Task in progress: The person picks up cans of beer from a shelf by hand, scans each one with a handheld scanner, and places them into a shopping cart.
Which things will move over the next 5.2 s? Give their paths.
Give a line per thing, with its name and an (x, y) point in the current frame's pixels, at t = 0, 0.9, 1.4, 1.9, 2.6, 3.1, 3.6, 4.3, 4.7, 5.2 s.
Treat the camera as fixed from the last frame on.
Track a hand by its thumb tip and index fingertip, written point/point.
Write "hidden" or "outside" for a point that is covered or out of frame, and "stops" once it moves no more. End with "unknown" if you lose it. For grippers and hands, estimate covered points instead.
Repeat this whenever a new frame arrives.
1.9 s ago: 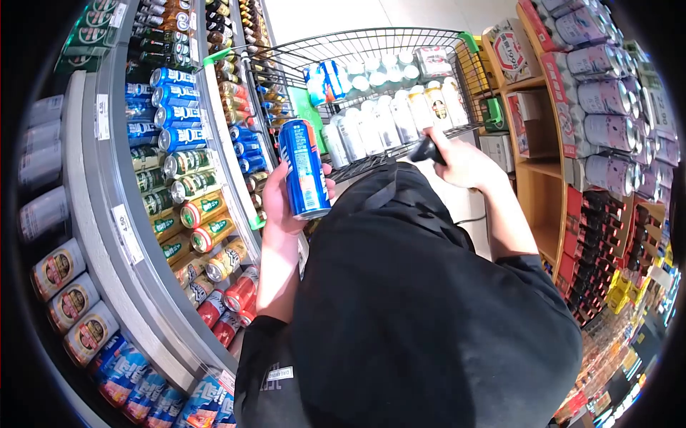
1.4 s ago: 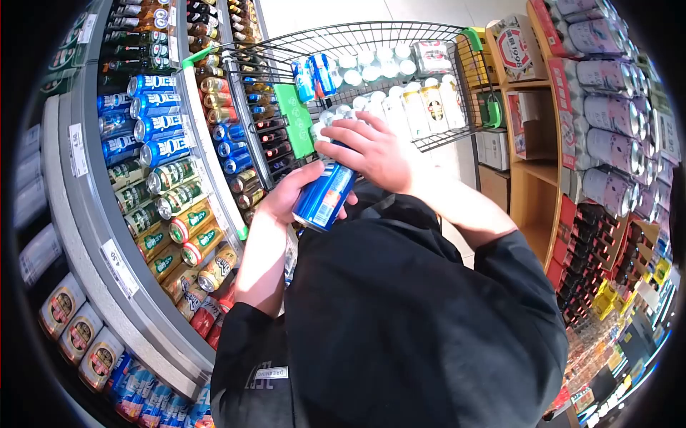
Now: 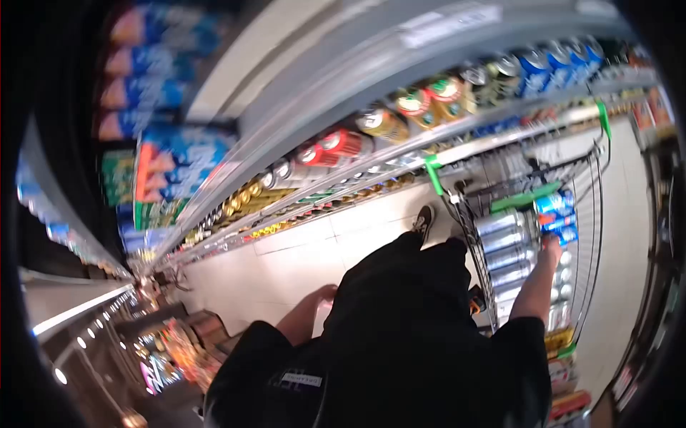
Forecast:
blue and orange beer can: (188, 142) (178, 146) (152, 157) (277, 250) (364, 227) (385, 237) (420, 245) (421, 249) (458, 281) (552, 284)
black handheld barcode scanner: (476, 300) hidden hidden hidden hidden (467, 334) (451, 316) (453, 322) (478, 333) (514, 347)
left hand: (346, 293)/(342, 298) (338, 267)/(342, 267) (326, 233)/(330, 233) (236, 228)/(276, 255) (344, 190)/(375, 229) (382, 207)/(403, 238) (425, 214)/(439, 244) (430, 226)/(441, 254) (470, 270)/(467, 290) (547, 263)/(534, 280)
right hand: (553, 230)/(551, 233) (145, 173)/(143, 123) (123, 197)/(107, 146) (215, 258)/(231, 199) (431, 327)/(428, 324) (452, 341)/(466, 333) (415, 332)/(447, 300) (442, 334)/(459, 324) (474, 320)/(496, 308) (533, 297)/(538, 290)

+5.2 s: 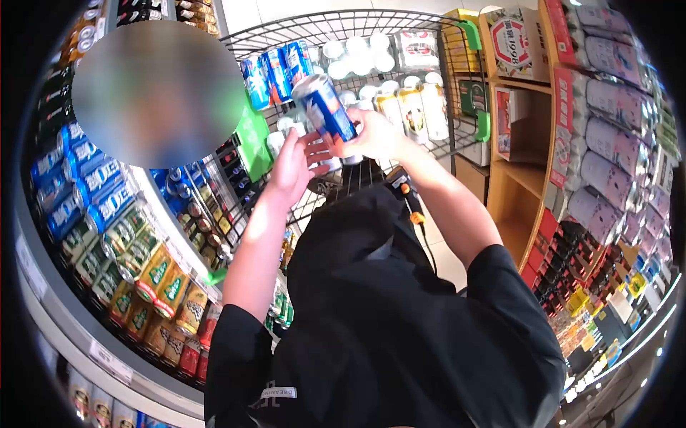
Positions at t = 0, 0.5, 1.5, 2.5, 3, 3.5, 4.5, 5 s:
blue and orange beer can: (326, 110) (323, 58) (322, 64) stops
blue and orange beer can: hidden hidden hidden outside outside (267, 400) (266, 350) (276, 332)
black handheld barcode scanner: (403, 188) (403, 188) (403, 188) hidden hidden hidden (354, 209) (327, 290)
left hand: (293, 128)/(326, 135) (316, 85)/(333, 87) (250, 251)/(266, 244) (283, 384)/(280, 380) (275, 384)/(273, 377) (272, 409)/(266, 396) (252, 354)/(259, 338) (258, 334)/(271, 321)
right hand: (337, 150)/(336, 133) (320, 81)/(332, 81) (318, 98)/(326, 95) outside outside (252, 421)/(231, 399) (331, 279)/(310, 253) (314, 358)/(282, 353)

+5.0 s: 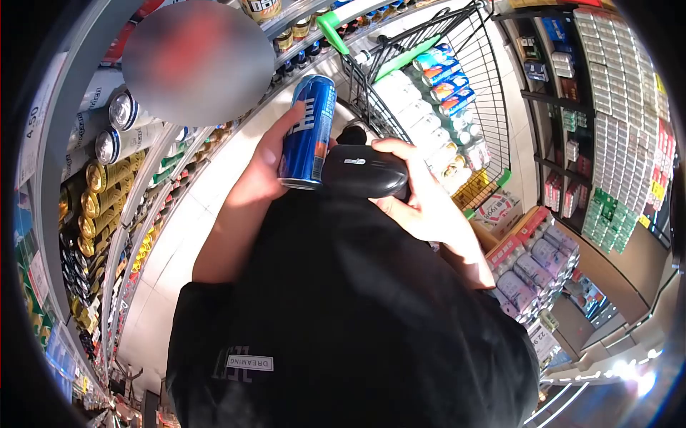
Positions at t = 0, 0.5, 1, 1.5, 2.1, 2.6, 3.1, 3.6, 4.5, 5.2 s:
blue and orange beer can: (307, 132) (302, 124) (429, 130) (482, 128) (473, 118) (469, 115) stops
black handheld barcode scanner: (366, 173) (405, 176) (405, 205) (404, 224) (404, 224) (404, 224) hidden hidden hidden hidden
left hand: (298, 103)/(323, 117) (281, 96)/(331, 109) (434, 102)/(424, 122) (483, 108)/(476, 125) (459, 127)/(460, 132) (461, 124)/(461, 129) (447, 102)/(445, 104) (212, 227)/(215, 231) (199, 224)/(203, 217) (119, 290)/(211, 190)
right hand: (379, 198)/(381, 145) (417, 197)/(427, 161) (425, 190)/(438, 173) (480, 139)/(489, 127) (468, 115)/(465, 123) (464, 112)/(467, 122) (467, 120)/(467, 120) unknown

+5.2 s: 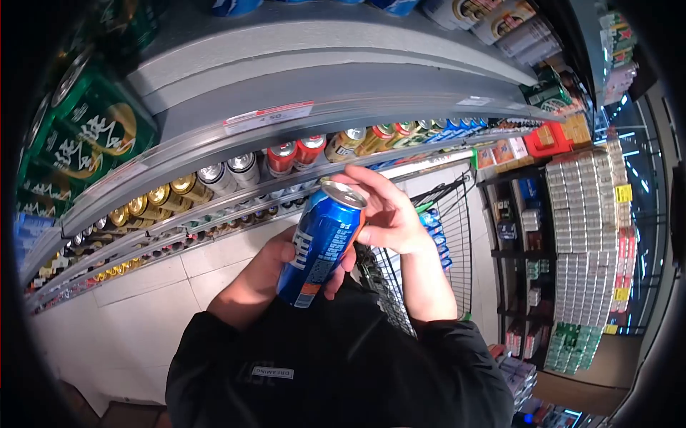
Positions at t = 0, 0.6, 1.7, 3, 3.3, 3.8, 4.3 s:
blue and orange beer can: (320, 243) (321, 237) (322, 248) (385, 302) (406, 294) (394, 288) (414, 287)
black handheld barcode scanner: hidden hidden (357, 301) (372, 353) (372, 353) (372, 353) hidden
left hand: (287, 248)/(354, 236) (326, 226)/(363, 217) (350, 230)/(362, 245) (451, 294)/(447, 301) (445, 291)/(441, 296) (436, 286)/(434, 289) (401, 243)/(401, 240)
right hand: (358, 233)/(349, 165) (361, 311)/(356, 317) (374, 316)/(389, 271) (460, 302)/(473, 296) (464, 283)/(461, 292) (450, 270)/(448, 284) (433, 295)/(429, 299)

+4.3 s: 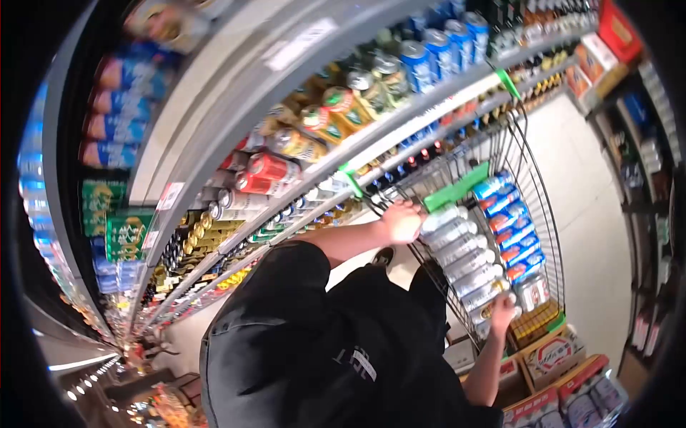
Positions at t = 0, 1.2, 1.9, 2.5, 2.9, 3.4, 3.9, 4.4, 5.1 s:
green beer can: (131, 220) (131, 220) (131, 220) (131, 220) (131, 220) (127, 219) (137, 262) (218, 295) (239, 307)
wire shopping cart with green trim: (477, 225) (441, 253) (406, 288) (380, 284) stops
left hand: (422, 231)/(426, 226) (347, 258)/(347, 257) (309, 290)/(309, 284) (276, 299)/(281, 298) (258, 299)/(261, 296) (256, 306)/(255, 305) (220, 278)/(228, 274) (200, 290)/(219, 301) (227, 295)/(245, 311)
right hand: (506, 290)/(502, 295) (404, 323)/(420, 326) (356, 342)/(376, 343) (342, 335)/(362, 336) (149, 271)/(150, 259) (114, 243)/(104, 216) (113, 282)/(106, 254) (243, 322)/(261, 315) (315, 363)/(325, 358)

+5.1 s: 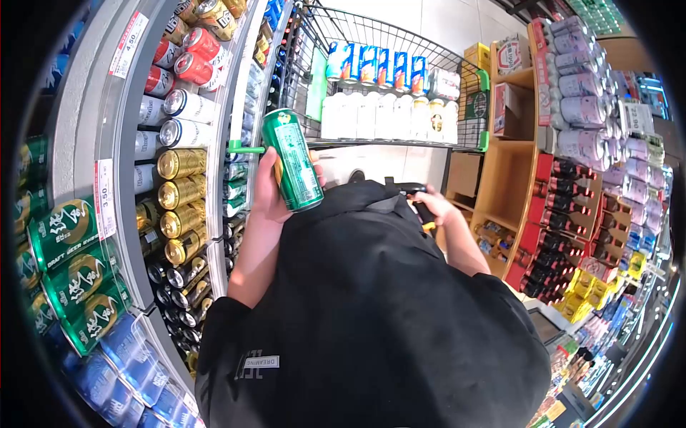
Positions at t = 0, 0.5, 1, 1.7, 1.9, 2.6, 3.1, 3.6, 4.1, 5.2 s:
green beer can: (293, 159) (297, 172) (319, 178) (387, 137) (388, 121) (339, 109) (336, 109) (335, 116) stops
green beer can: (64, 230) (64, 230) (64, 230) (64, 230) (64, 230) (64, 230) (64, 230) (64, 230) (64, 230) (130, 177)
black handheld barcode scanner: (416, 200) (341, 179) (409, 226) hidden hidden hidden hidden hidden hidden hidden
left hand: (266, 148)/(306, 143) (286, 152)/(306, 157) (311, 164)/(336, 174) (372, 114)/(390, 131) (366, 115)/(359, 111) (353, 117)/(327, 116) (351, 119)/(327, 117) (321, 157)/(319, 161) (308, 278)/(314, 278) (223, 229)/(235, 214)
right hand: (414, 197)/(412, 189) (357, 201)/(344, 164) (411, 224)/(414, 209) (413, 151)/(405, 125) (410, 136)/(403, 117) (383, 102)/(382, 108) (430, 126)/(430, 131) (346, 107)/(348, 112) (95, 200)/(92, 197) (73, 199)/(62, 149)

